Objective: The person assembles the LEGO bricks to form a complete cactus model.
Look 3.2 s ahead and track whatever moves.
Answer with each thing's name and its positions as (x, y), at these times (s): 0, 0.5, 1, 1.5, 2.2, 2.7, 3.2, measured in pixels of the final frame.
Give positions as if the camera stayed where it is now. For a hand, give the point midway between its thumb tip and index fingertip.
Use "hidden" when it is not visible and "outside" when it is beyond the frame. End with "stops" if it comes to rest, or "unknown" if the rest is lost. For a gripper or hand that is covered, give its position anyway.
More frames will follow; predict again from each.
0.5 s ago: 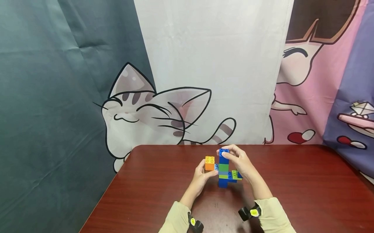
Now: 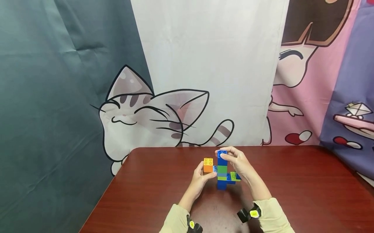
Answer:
blue square LEGO brick: (222, 159) (222, 158) (222, 156) (217, 151) stops
multicolored LEGO cactus model: (222, 175) (222, 175) (222, 174) (218, 170) stops
left hand: (215, 169) (215, 169) (214, 168) (210, 165) (211, 164) (208, 164) (206, 162)
right hand: (219, 153) (221, 152) (228, 152) (231, 155) (232, 162) (236, 169) (236, 168)

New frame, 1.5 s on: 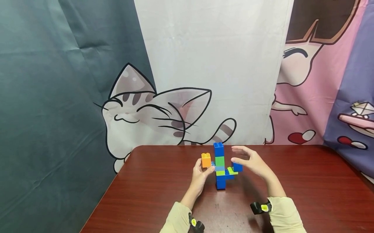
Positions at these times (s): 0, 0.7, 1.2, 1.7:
right hand: (233, 154) (234, 161) (238, 167) (238, 167)

